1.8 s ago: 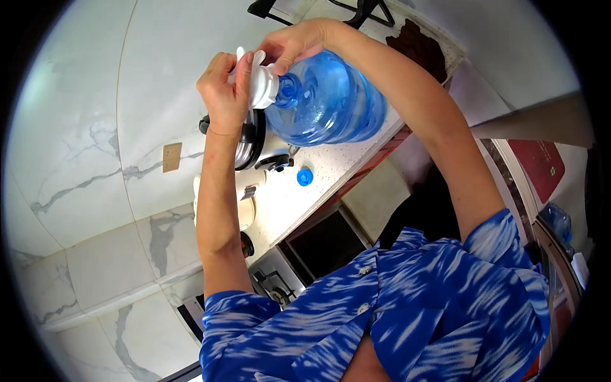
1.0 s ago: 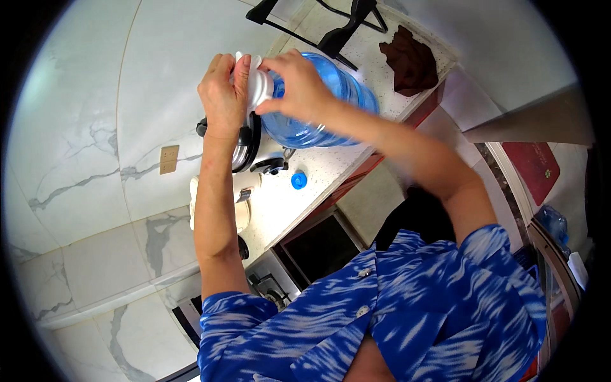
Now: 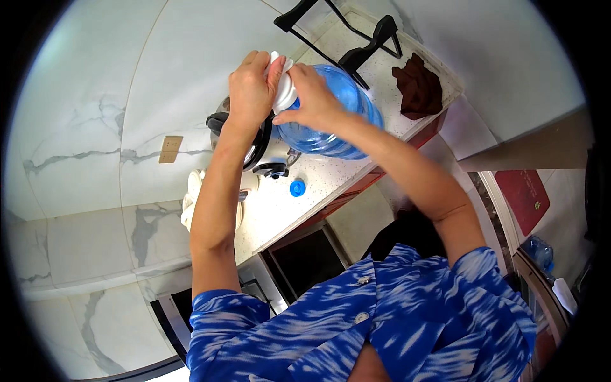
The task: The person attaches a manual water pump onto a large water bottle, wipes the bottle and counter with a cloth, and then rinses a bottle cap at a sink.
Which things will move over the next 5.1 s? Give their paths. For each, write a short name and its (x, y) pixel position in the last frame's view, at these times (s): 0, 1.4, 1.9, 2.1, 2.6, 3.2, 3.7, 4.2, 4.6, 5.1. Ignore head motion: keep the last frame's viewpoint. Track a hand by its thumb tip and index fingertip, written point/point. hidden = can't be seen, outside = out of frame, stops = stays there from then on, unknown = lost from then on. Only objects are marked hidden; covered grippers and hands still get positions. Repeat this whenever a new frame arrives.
left hand: (284, 59)/(268, 69) (289, 68)/(263, 86) (297, 80)/(301, 58) (297, 71)/(297, 56) (296, 72)/(296, 63) (304, 79)/(291, 44) (297, 78)/(300, 45) (298, 78)/(282, 45) (298, 74)/(283, 53) (295, 70)/(288, 62)
right hand: (277, 110)/(288, 68) (279, 116)/(291, 75) (288, 121)/(275, 82) (289, 120)/(279, 88) (286, 116)/(291, 80) (298, 115)/(281, 80) (294, 118)/(277, 90) (291, 123)/(279, 88) (287, 123)/(278, 87) (285, 120)/(277, 83)

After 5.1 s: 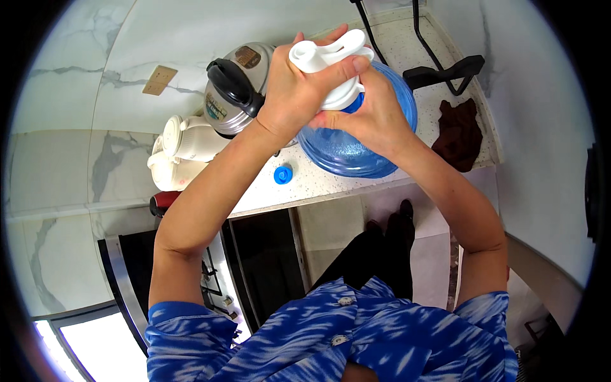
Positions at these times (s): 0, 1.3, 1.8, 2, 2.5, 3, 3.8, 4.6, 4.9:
white manual water pump: (333, 67) (325, 70) (330, 72) (329, 73) (327, 75) (328, 74) (324, 81) (343, 63) (344, 70)
left hand: (360, 64)/(350, 45) (362, 105)/(332, 38) (350, 114)/(347, 58) (349, 115)/(350, 55) (346, 116)/(353, 52) (340, 115)/(355, 36) (358, 116)/(335, 46) (372, 104)/(349, 51) (368, 112)/(349, 63)
right hand: (312, 121)/(323, 66) (303, 56)/(334, 50) (319, 52)/(342, 52) (318, 51)/(341, 53) (314, 52)/(341, 54) (312, 53)/(324, 49) (317, 57)/(315, 27) (307, 58)/(337, 49) (321, 54)/(340, 54)

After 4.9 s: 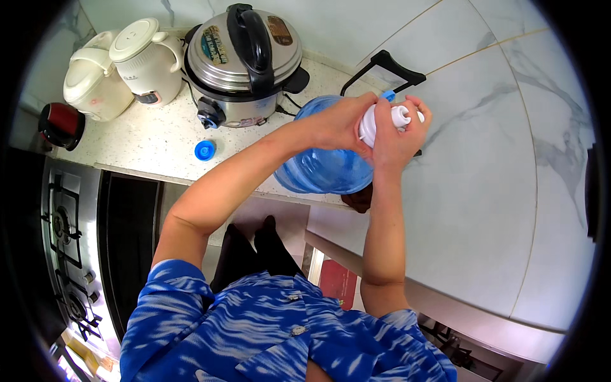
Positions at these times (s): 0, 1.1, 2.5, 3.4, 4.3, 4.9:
white manual water pump: (384, 122) (386, 121) (377, 119) (382, 119) (380, 119) (372, 116)
left hand: (377, 154)/(380, 116) (366, 157)/(383, 128) (385, 152)/(357, 77) (378, 147)/(371, 105) (372, 147)/(376, 117) (382, 153)/(350, 84)
right hand: (381, 102)/(389, 112) (382, 107)/(386, 113) (371, 107)/(378, 101) (376, 99)/(382, 109) (373, 101)/(378, 106) (399, 95)/(421, 83)

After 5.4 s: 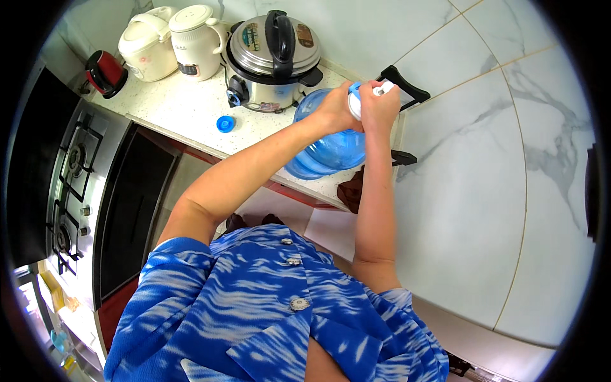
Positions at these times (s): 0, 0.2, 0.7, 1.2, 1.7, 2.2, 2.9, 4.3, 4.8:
left hand: (364, 129)/(359, 90) (367, 129)/(362, 90) (363, 131)/(362, 99) (361, 129)/(364, 99) (360, 129)/(364, 102) (364, 133)/(369, 94) (361, 132)/(367, 107) (360, 130)/(370, 105) (371, 130)/(374, 96)
right hand: (364, 82)/(376, 85) (365, 83)/(376, 81) (366, 87)/(378, 81) (365, 86)/(377, 81) (365, 86)/(375, 81) (376, 83)/(388, 80) (366, 89)/(375, 85) (366, 89)/(374, 80) (362, 78)/(370, 82)

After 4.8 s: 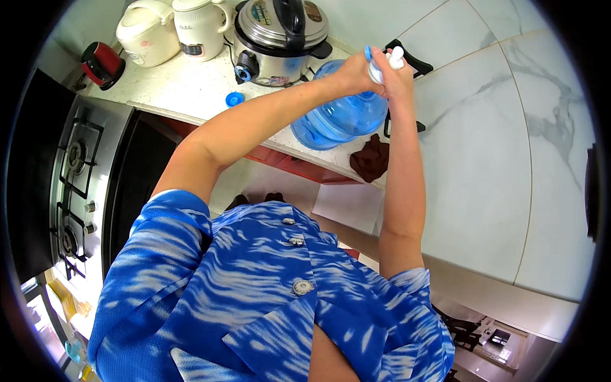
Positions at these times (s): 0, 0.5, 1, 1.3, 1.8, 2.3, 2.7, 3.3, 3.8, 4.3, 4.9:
large blue water bottle: (339, 110) (339, 110) (339, 110) (339, 110) (339, 110) (338, 104) (335, 104) (338, 103) (344, 102) (347, 139) (363, 157)
white manual water pump: (385, 65) (384, 69) (383, 70) (383, 71) (373, 71) (347, 71) (344, 83) (349, 80) (356, 79) (383, 167) (403, 185)
left hand: (388, 97)/(388, 66) (377, 94)/(379, 81) (375, 96)/(376, 83) (374, 96)/(375, 83) (348, 69)/(352, 51) (340, 58)/(340, 66) (354, 80)/(351, 88) (354, 87)/(351, 95) (359, 89)/(361, 98) (356, 103)/(344, 114) (369, 116)/(336, 132)
right hand: (378, 49)/(382, 54) (378, 59)/(385, 51) (377, 58)/(385, 51) (377, 58)/(383, 50) (431, 81)/(423, 73) (386, 106)/(366, 105) (385, 119)/(364, 108) (378, 115)/(382, 119) (371, 112)/(382, 116) (382, 164)/(383, 161) (410, 177)/(410, 167)

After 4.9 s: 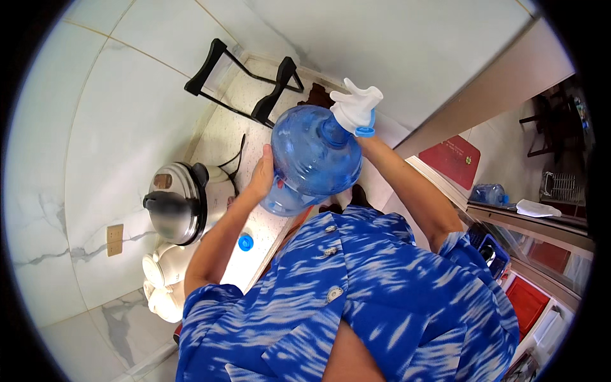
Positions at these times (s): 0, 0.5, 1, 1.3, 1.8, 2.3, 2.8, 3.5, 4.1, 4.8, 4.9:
large blue water bottle: (311, 159) (304, 167) (299, 175) (295, 174) (295, 174) (293, 178) (294, 181) (294, 184) (292, 188) (253, 157) (245, 141)
white manual water pump: (354, 107) (339, 95) (333, 100) (328, 97) (327, 97) (325, 104) (327, 109) (358, 129) (382, 152) (381, 152) (374, 144)
left hand: (265, 144)/(283, 175) (264, 147)/(281, 183) (285, 150)/(286, 182) (282, 145)/(282, 179) (282, 142)/(282, 178) (287, 152)/(281, 182) (289, 154)/(282, 185) (314, 177)/(291, 190) (314, 203)/(304, 186) (251, 174)/(246, 166) (240, 160)/(234, 151)
right hand: (345, 95)/(335, 87) (357, 94)/(326, 96) (340, 96)/(316, 99) (335, 97)/(312, 97) (337, 97)/(313, 97) (331, 99)/(308, 106) (330, 107)/(313, 108) (357, 120)/(336, 125) (340, 153)/(330, 173) (314, 147)/(302, 171) (309, 129)/(295, 155)

